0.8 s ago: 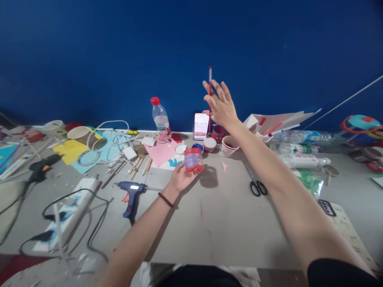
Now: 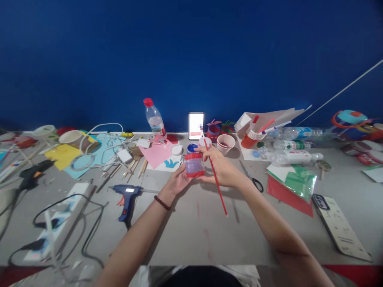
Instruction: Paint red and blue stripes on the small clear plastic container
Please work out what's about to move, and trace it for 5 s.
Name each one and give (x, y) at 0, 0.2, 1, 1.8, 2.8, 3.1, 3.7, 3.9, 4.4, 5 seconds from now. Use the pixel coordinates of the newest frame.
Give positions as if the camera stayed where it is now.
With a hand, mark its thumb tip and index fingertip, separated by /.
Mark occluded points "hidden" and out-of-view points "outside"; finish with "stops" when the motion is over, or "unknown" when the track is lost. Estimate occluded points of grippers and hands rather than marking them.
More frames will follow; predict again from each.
long red paintbrush: (214, 173) (215, 173) (214, 173) (256, 157) (266, 152) (255, 154) (257, 162) (259, 160) (264, 153) (253, 149)
right hand: (198, 178)/(204, 165) (199, 176)/(205, 165) (198, 177)/(203, 166) (237, 144)/(219, 143) (219, 152)/(217, 156) (217, 156)/(213, 160) (210, 160)/(208, 166) (213, 159)/(211, 164) (218, 150)/(220, 154) (214, 153)/(216, 158)

